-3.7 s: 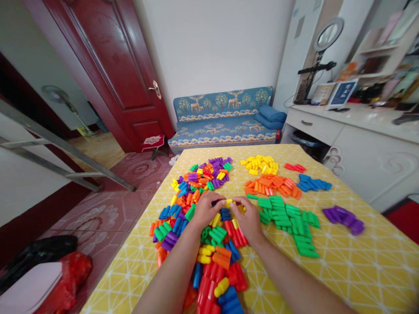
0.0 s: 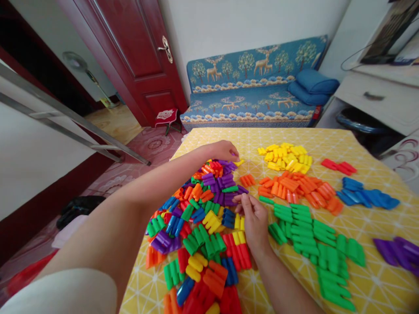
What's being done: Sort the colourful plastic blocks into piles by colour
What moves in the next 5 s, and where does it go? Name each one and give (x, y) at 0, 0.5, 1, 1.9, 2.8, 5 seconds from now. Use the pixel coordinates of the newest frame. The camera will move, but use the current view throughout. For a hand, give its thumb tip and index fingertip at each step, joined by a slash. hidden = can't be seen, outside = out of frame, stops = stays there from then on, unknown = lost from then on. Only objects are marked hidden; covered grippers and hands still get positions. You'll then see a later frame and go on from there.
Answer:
left hand: (237, 163)/(238, 158) (238, 161)/(238, 156) (229, 202)/(237, 185) (222, 205)/(223, 190) (210, 203)/(222, 187) (208, 197)/(222, 191)
right hand: (244, 195)/(235, 199) (244, 194)/(240, 194) (244, 197)/(244, 189) (224, 211)/(223, 199) (218, 217)/(209, 201) unknown

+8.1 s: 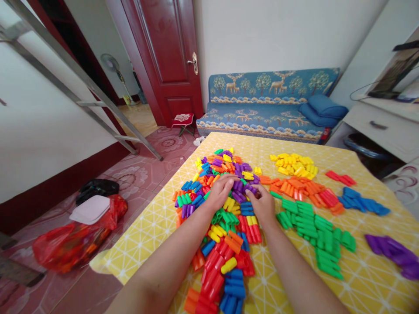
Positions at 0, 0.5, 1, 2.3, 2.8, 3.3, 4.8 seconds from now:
purple block: (253, 190) (256, 188) (254, 186) (356, 223) (380, 248) stops
purple block: hidden hidden hidden hidden hidden (253, 195) (388, 235)
left hand: (234, 180)/(243, 181) (235, 181)/(244, 182) (235, 181)/(244, 182) (235, 181)/(242, 184) (235, 183)/(242, 182) (238, 185)/(243, 184) (239, 186)/(244, 192)
right hand: (247, 190)/(249, 188) (253, 189)/(254, 185) (255, 189)/(257, 186) (363, 219)/(365, 219) (249, 207)/(246, 195) (254, 197)/(253, 192) (368, 224)/(378, 227)

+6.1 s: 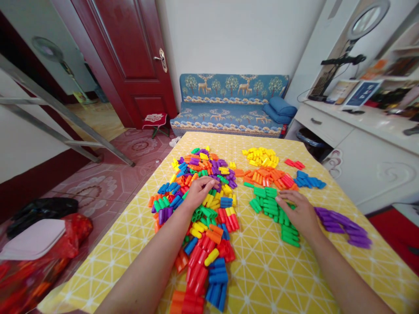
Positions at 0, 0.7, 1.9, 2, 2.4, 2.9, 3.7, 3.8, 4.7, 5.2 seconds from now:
purple block: hidden hidden hidden hidden (232, 184) (230, 179) (221, 185) (222, 185) (221, 186) (304, 193)
orange block: (240, 173) (240, 173) (243, 175) (244, 175) (246, 175) stops
left hand: (216, 181)/(219, 187) (216, 181)/(220, 187) (215, 181)/(220, 187) (215, 181)/(220, 187) (215, 181)/(220, 188) (215, 181)/(219, 188) (221, 190)/(222, 182) stops
right hand: (276, 199)/(275, 198) (245, 200)/(243, 194) (249, 177)/(244, 175) (243, 180)/(236, 174) (237, 182)/(233, 173) (232, 185)/(226, 178) (224, 186)/(226, 184) (226, 186)/(227, 185) (223, 190)/(227, 184) (299, 197)/(301, 188)

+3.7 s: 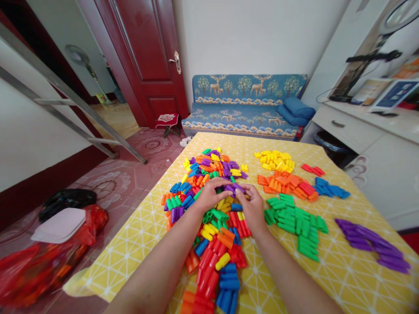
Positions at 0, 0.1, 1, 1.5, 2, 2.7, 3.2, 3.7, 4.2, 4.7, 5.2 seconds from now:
purple block: (234, 188) (235, 189) (234, 189) (325, 203) (348, 225) hidden hidden hidden hidden hidden hidden
purple block: hidden hidden hidden hidden hidden (233, 196) (240, 195) (238, 195) (238, 195) (278, 193) (350, 225)
right hand: (237, 190)/(239, 187) (239, 190)/(240, 188) (236, 193)/(240, 187) (319, 207)/(322, 197) (348, 242)/(340, 230) (230, 200)/(226, 185) (237, 198)/(237, 187) (236, 200)/(236, 188) (236, 199)/(236, 188) (277, 200)/(280, 187) (344, 225)/(342, 213)

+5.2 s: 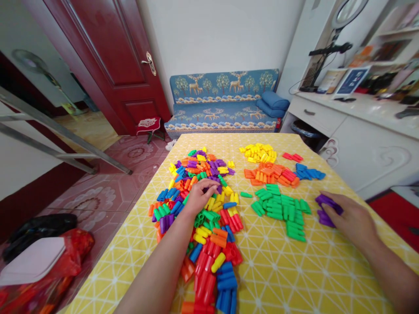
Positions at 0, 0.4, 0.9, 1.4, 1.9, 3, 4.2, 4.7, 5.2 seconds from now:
bunch of yellow blocks: hidden hidden hidden (210, 202) (213, 203) (221, 208) (239, 183) (269, 151) (271, 152)
left hand: (217, 186)/(220, 188) (217, 186)/(220, 189) (217, 186)/(219, 192) (201, 174)/(207, 173) (210, 203)/(211, 193) (215, 212)/(219, 205) (218, 197)/(221, 190) stops
right hand: (322, 204)/(320, 193) (309, 199)/(306, 194) (222, 206)/(223, 190) (224, 202)/(220, 200) (225, 202)/(221, 197) (222, 210)/(218, 205) (243, 180)/(240, 176) (268, 146)/(267, 147) (274, 146)/(277, 147)

